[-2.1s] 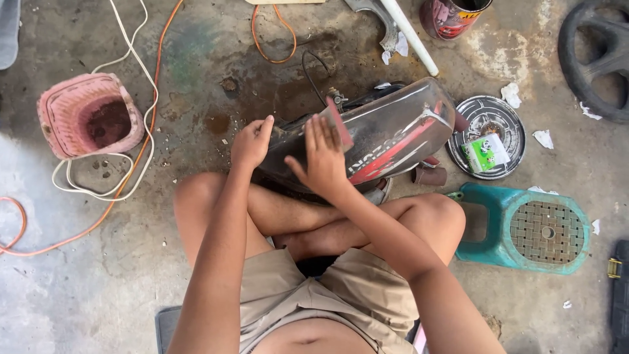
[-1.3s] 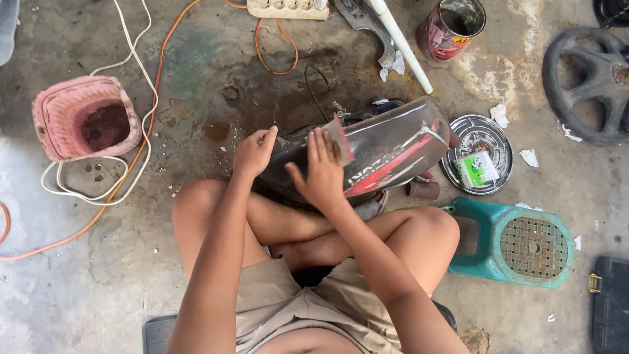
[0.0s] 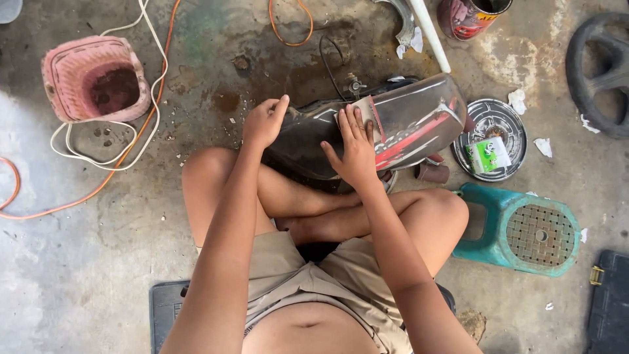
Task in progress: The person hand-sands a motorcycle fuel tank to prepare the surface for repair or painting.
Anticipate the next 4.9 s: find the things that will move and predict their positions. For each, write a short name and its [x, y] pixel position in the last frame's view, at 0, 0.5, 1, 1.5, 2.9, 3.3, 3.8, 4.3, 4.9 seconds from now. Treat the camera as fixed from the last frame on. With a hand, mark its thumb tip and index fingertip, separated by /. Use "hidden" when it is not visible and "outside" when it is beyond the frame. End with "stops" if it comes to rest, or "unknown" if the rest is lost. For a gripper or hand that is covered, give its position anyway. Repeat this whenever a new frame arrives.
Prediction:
piece of sandpaper: [367, 120] [377, 117] [377, 119] [350, 128] [356, 120] [350, 121] [359, 116] [355, 116] [352, 121]
right hand: [323, 144]/[342, 110] [340, 137]/[349, 110] [335, 133]/[349, 109] [296, 154]/[318, 120] [304, 142]/[330, 113] [306, 143]/[320, 118] [332, 129]/[329, 112] [329, 127]/[325, 112] [323, 132]/[321, 116]

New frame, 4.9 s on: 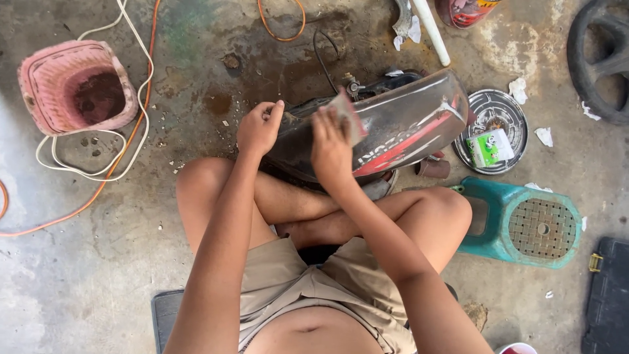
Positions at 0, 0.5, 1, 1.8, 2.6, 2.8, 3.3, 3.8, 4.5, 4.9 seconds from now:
piece of sandpaper: [346, 119] [362, 112] [374, 115] [345, 132] [389, 124] [347, 131] [359, 125] [392, 117] [380, 117] [373, 117]
right hand: [316, 131]/[313, 115] [343, 123]/[337, 106] [356, 122]/[355, 104] [301, 151]/[325, 116] [342, 127]/[371, 100] [296, 149]/[328, 113] [305, 142]/[340, 107] [340, 120]/[379, 96] [324, 133]/[360, 100] [317, 131]/[354, 98]

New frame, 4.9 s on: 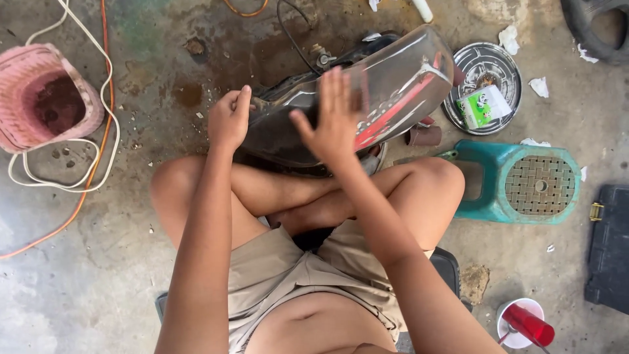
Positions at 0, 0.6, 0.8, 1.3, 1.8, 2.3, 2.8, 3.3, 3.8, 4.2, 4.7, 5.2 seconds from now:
piece of sandpaper: [350, 93] [330, 110] [351, 95] [362, 91] [357, 89] [360, 89] [348, 96] [349, 91] [336, 108] [333, 103] [402, 74] [395, 77]
left hand: [244, 88]/[251, 100] [240, 85]/[251, 99] [239, 89]/[250, 101] [243, 88]/[251, 101] [242, 90]/[250, 105] [237, 86]/[250, 97] [242, 86]/[252, 99] [246, 86]/[245, 91] [243, 88]/[243, 94] [238, 86]/[240, 92] [239, 92]/[247, 100] [236, 90]/[245, 98]
right hand: [291, 115]/[326, 74] [275, 142]/[308, 95] [291, 117]/[328, 78] [302, 108]/[341, 73] [303, 115]/[334, 73] [303, 116]/[334, 76] [299, 121]/[321, 83] [298, 119]/[324, 80] [285, 135]/[312, 93] [284, 140]/[303, 93] [343, 91]/[374, 55] [331, 98]/[372, 57]

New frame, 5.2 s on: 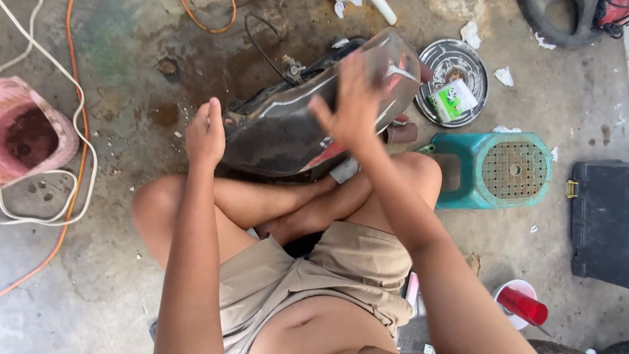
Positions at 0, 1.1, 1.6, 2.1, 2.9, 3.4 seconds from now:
piece of sandpaper: [370, 75] [387, 63] [360, 76] [370, 66] [350, 75] [365, 65]
left hand: [213, 103]/[223, 110] [211, 103]/[217, 108] [210, 102]/[218, 114] [207, 97]/[216, 107] [205, 95]/[210, 101] [204, 92]/[208, 99]
right hand: [310, 101]/[345, 57] [337, 76]/[362, 47] [314, 107]/[331, 65] [313, 89]/[344, 51] [303, 99]/[324, 62] [310, 79]/[346, 46]

